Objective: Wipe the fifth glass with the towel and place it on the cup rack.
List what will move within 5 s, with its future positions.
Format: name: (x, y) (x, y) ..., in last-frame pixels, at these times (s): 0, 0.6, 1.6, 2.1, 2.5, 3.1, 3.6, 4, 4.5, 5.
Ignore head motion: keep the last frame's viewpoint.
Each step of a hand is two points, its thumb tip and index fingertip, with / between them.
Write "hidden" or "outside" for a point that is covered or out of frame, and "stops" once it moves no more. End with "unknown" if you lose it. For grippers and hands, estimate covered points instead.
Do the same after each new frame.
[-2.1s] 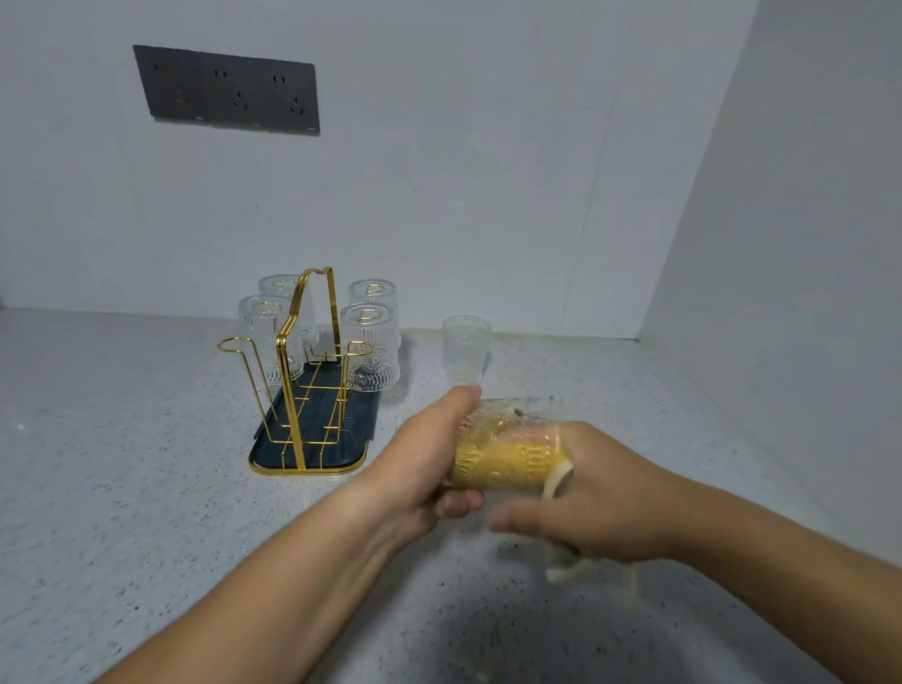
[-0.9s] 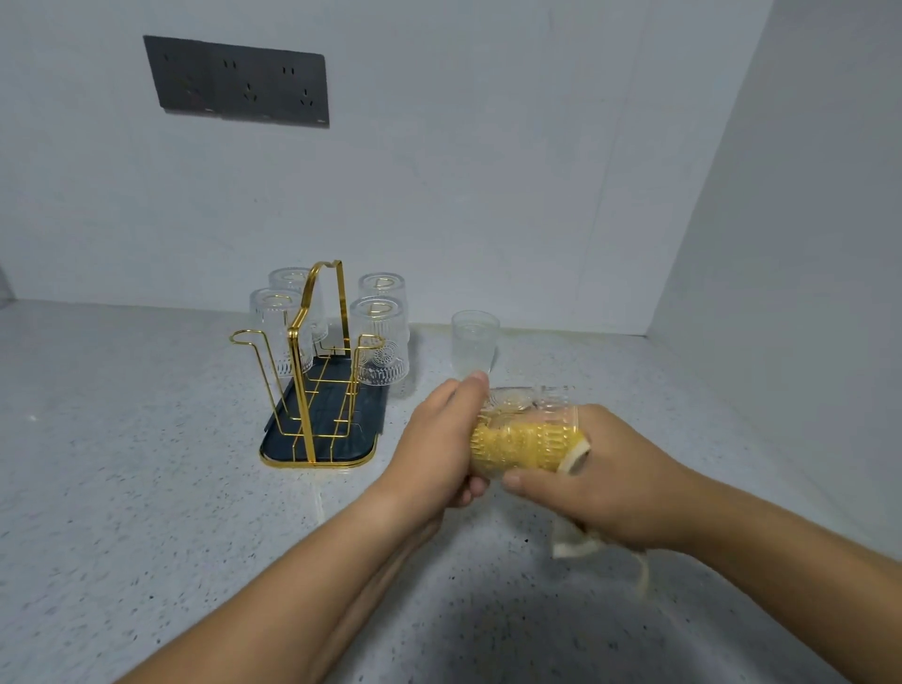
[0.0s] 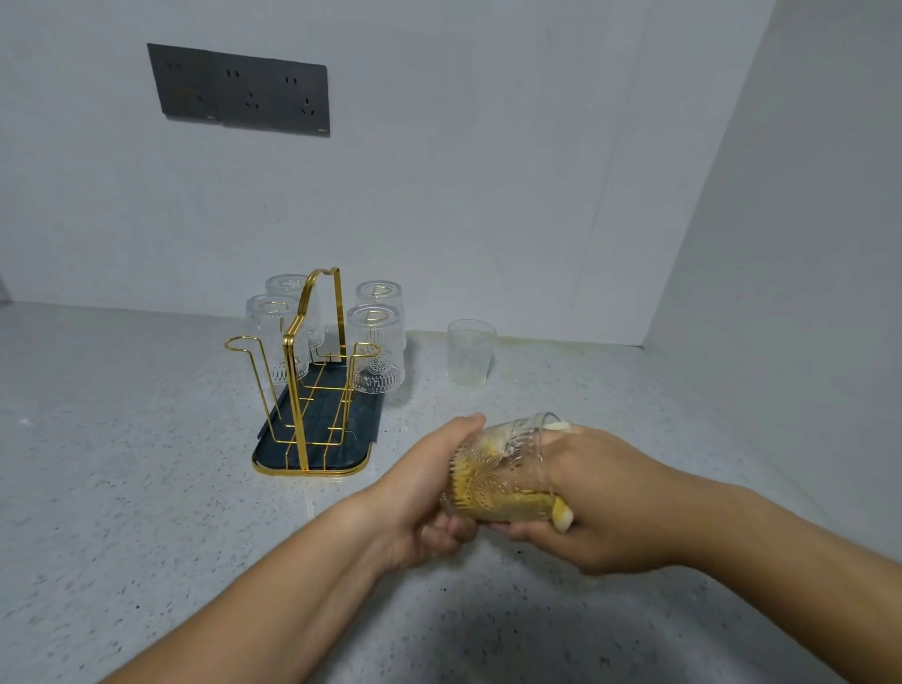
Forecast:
clear ribbed glass: (502, 470) (497, 476) (483, 421) (493, 458) (503, 476) (511, 460) (500, 475) (500, 429) (529, 450) (512, 465)
yellow towel: (507, 494) (503, 500) (573, 448) (576, 450) (589, 486) (583, 482) (584, 505) (567, 469) (557, 522) (550, 555)
left hand: (490, 417)/(503, 485) (490, 420)/(516, 487) (514, 403)/(502, 376) (539, 451)/(521, 407) (540, 483)/(566, 442) (559, 484)/(550, 420) (517, 457)/(569, 457) (532, 445)/(498, 418) (506, 385)/(509, 426) (494, 410)/(509, 460)
right hand: (495, 526)/(500, 513) (494, 541)/(488, 519) (577, 418)/(531, 414) (588, 373)/(522, 381) (583, 440)/(536, 414) (554, 412)/(535, 394) (576, 434)/(537, 437) (583, 417)/(543, 420) (563, 468)/(534, 483) (525, 512)/(523, 515)

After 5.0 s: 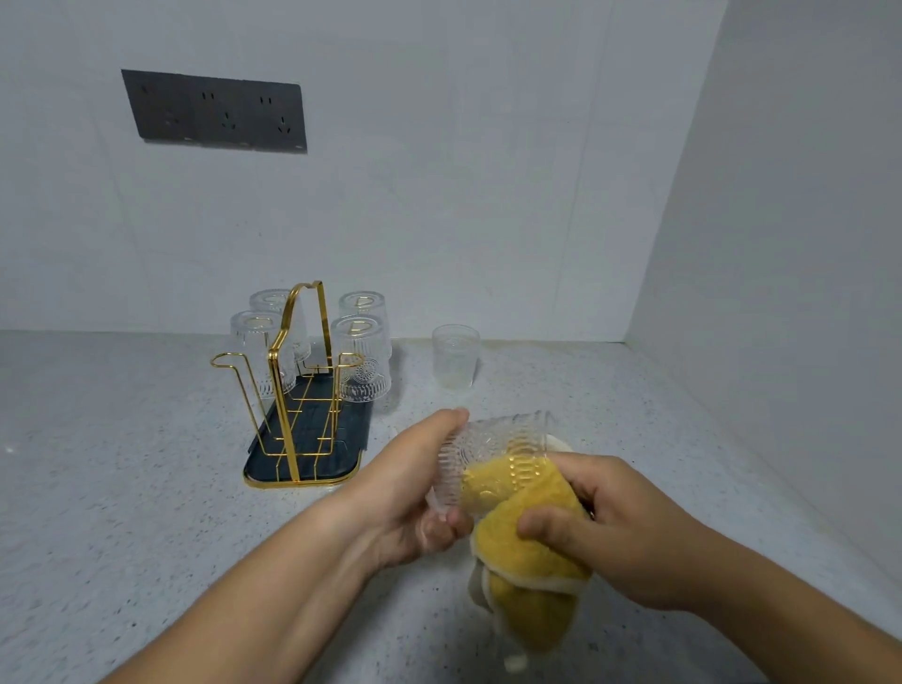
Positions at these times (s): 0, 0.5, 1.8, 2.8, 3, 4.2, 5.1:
clear ribbed glass: (493, 463) (514, 443) (490, 469) (472, 389) (454, 387) (466, 406) (448, 433)
yellow towel: (527, 543) (545, 504) (554, 529) (539, 445) (506, 496) (529, 467) (605, 502)
left hand: (474, 410)/(491, 458) (481, 386)/(470, 428) (516, 500)/(493, 466) (523, 387)/(506, 364) (507, 389)/(484, 361) (520, 417)/(502, 389) (496, 441)/(468, 421)
right hand: (502, 505)/(500, 508) (545, 442)/(531, 465) (528, 470)/(525, 485) (563, 378)/(519, 380) (520, 446)/(483, 417) (567, 396)/(486, 393) (524, 483)/(514, 487)

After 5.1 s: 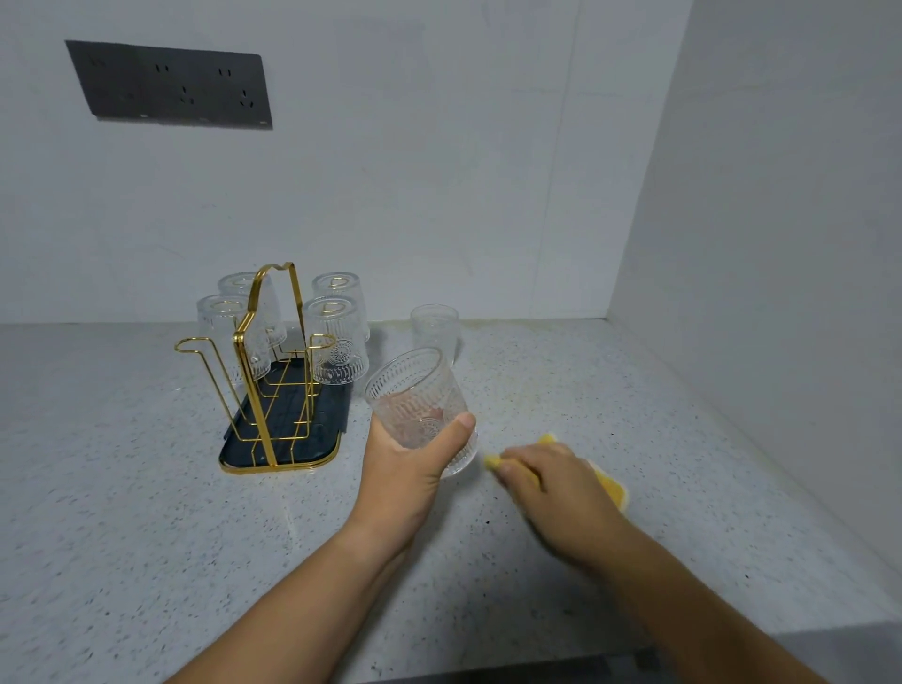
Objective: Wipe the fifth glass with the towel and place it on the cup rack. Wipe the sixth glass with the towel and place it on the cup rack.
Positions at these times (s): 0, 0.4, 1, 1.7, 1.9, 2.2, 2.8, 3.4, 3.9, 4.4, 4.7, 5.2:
clear ribbed glass: (423, 412) (406, 409) (371, 330) (165, 291) (179, 310) (196, 344) (206, 374) (201, 381) stops
clear ribbed glass: (435, 333) (435, 333) (435, 333) (435, 333) (435, 333) (435, 333) (435, 333) (435, 333) (435, 333) (435, 333) (435, 335) (458, 350)
yellow towel: (581, 474) (491, 478) stops
left hand: (469, 417)/(443, 399) (438, 412)/(436, 398) (313, 329)/(285, 278) (79, 238)/(151, 261) (33, 252)/(134, 271) (75, 299)/(170, 303) (98, 333)/(181, 331) (90, 324)/(139, 324) (356, 308)/(366, 300) (406, 320)/(435, 339) (409, 314)/(433, 329) (447, 336)/(454, 325)
right hand: (501, 459)/(493, 463) (466, 413)/(436, 428) (385, 313)/(374, 313) (146, 276)/(161, 213) (136, 301)/(155, 232) (147, 337)/(176, 270) (157, 367)/(178, 296) (150, 337)/(185, 264) (455, 322)/(465, 308) (439, 361)/(467, 330) (425, 351)/(439, 327) (456, 346)/(455, 332)

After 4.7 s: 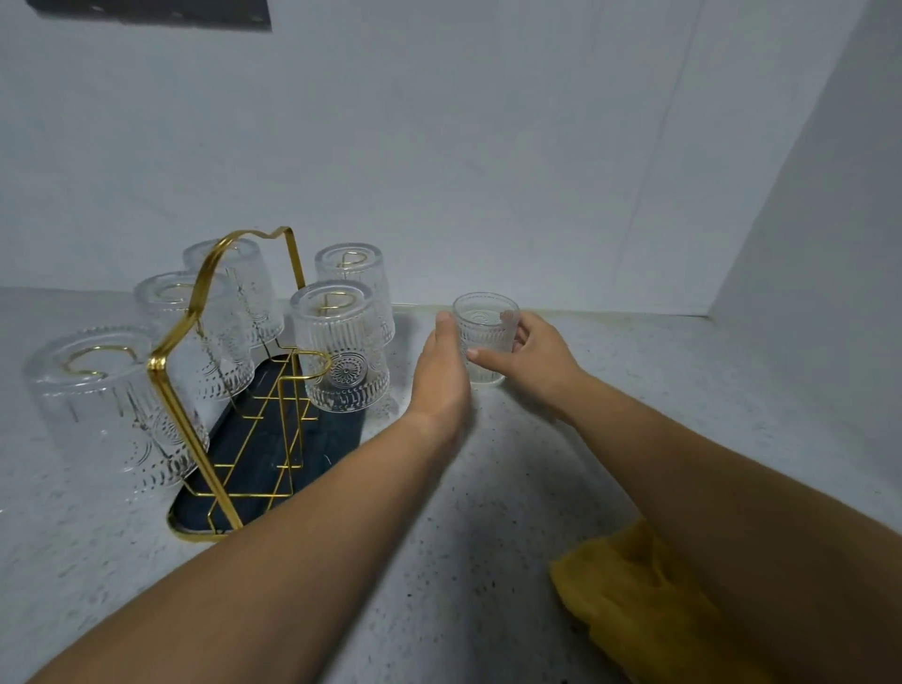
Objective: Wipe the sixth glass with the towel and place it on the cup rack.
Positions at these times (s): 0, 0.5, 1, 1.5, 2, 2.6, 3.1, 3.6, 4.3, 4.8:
clear ribbed glass: (485, 337) (528, 383) (529, 598) (506, 630) (560, 594) (519, 540) (604, 568) (632, 618) (579, 547) (611, 566)
yellow towel: (651, 609) (651, 609) (651, 609) (617, 568) (623, 519) (576, 666) (632, 568) (676, 520) (634, 497) (656, 485)
left hand: (451, 310)/(481, 327) (516, 364)/(522, 341) (538, 553)/(544, 523) (543, 642)/(530, 544) (619, 591)/(592, 507) (577, 512)/(582, 482) (648, 528)/(648, 506) (708, 603)/(647, 513) (664, 499)/(608, 450) (601, 528)/(659, 484)
right hand: (470, 360)/(490, 325) (527, 380)/(522, 349) (608, 549)/(555, 560) (596, 663)/(594, 578) (738, 522)/(623, 481) outside/(651, 573) (774, 574)/(626, 497) (870, 513)/(747, 392) (784, 538)/(739, 370) (799, 467)/(669, 393)

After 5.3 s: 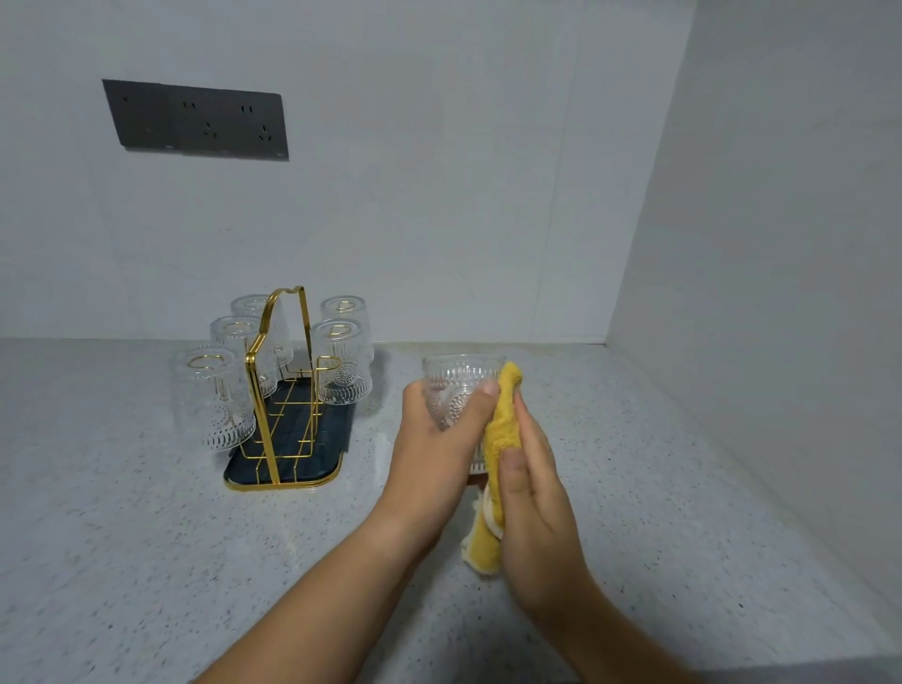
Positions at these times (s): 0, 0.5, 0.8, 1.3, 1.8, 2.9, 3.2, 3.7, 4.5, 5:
clear ribbed glass: (462, 413) (460, 417) (477, 413) (479, 426) (460, 418) (482, 441) (497, 451) (471, 453) (488, 469) (479, 451)
yellow towel: (498, 465) (502, 458) (510, 457) (523, 431) (495, 459) (538, 459) (540, 403) (530, 442) (498, 494) (507, 479)
left hand: (489, 380)/(472, 376) (460, 385)/(501, 400) (453, 378)/(490, 387) (488, 388)/(508, 401) (484, 382)/(480, 382) (492, 419)/(513, 427) (494, 445)/(510, 414) (458, 428)/(477, 424) (481, 417)/(515, 448) (457, 396)/(458, 426)
right hand: (507, 446)/(512, 387) (509, 420)/(492, 379) (525, 416)/(516, 374) (533, 392)/(506, 367) (501, 436)/(509, 380) (548, 402)/(531, 377) (523, 356)/(514, 337) (501, 492)/(480, 400) (489, 613)/(437, 504) (478, 446)/(443, 473)

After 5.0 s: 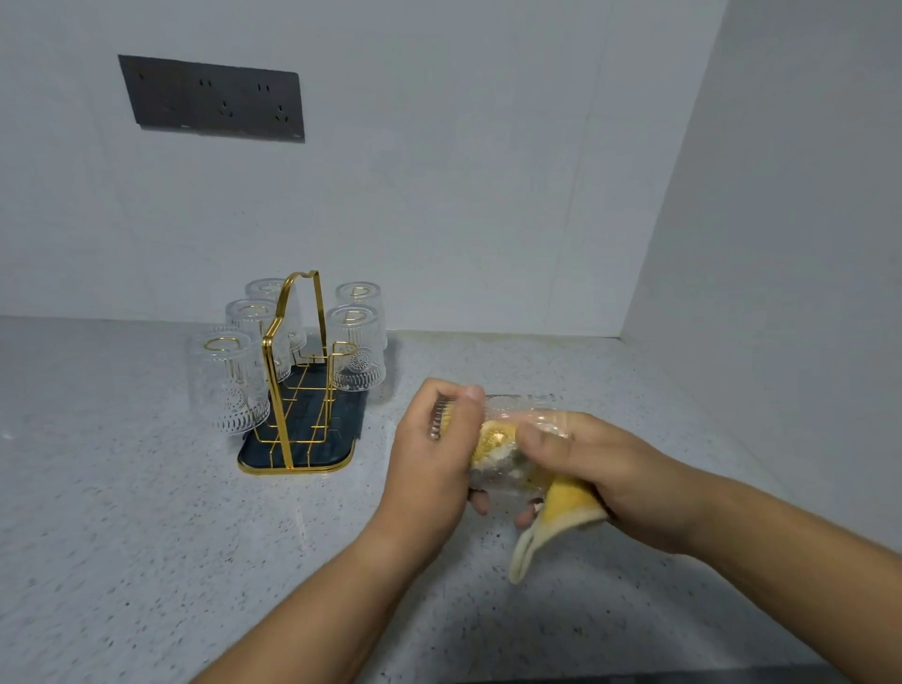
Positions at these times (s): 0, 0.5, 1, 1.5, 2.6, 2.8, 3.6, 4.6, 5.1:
clear ribbed glass: (500, 441) (510, 449) (511, 447) (510, 474) (508, 473) (501, 475) (472, 443) (476, 451) (478, 447)
yellow towel: (533, 471) (523, 471) (513, 469) (510, 498) (509, 493) (509, 485) (550, 463) (518, 471) (524, 463)
left hand: (479, 386)/(480, 416) (493, 389)/(498, 418) (492, 388)/(514, 422) (498, 411)/(506, 450) (478, 420)/(496, 450) (465, 429)/(492, 457) (416, 406)/(435, 417) (449, 403)/(462, 421) (467, 410)/(463, 447)
right hand: (506, 436)/(465, 463) (527, 419)/(495, 463) (494, 489)/(465, 483) (481, 580)/(465, 497) (485, 551)/(474, 514) (496, 522)/(487, 500) (563, 421)/(543, 443) (519, 468)/(505, 428) (524, 436)/(506, 436)

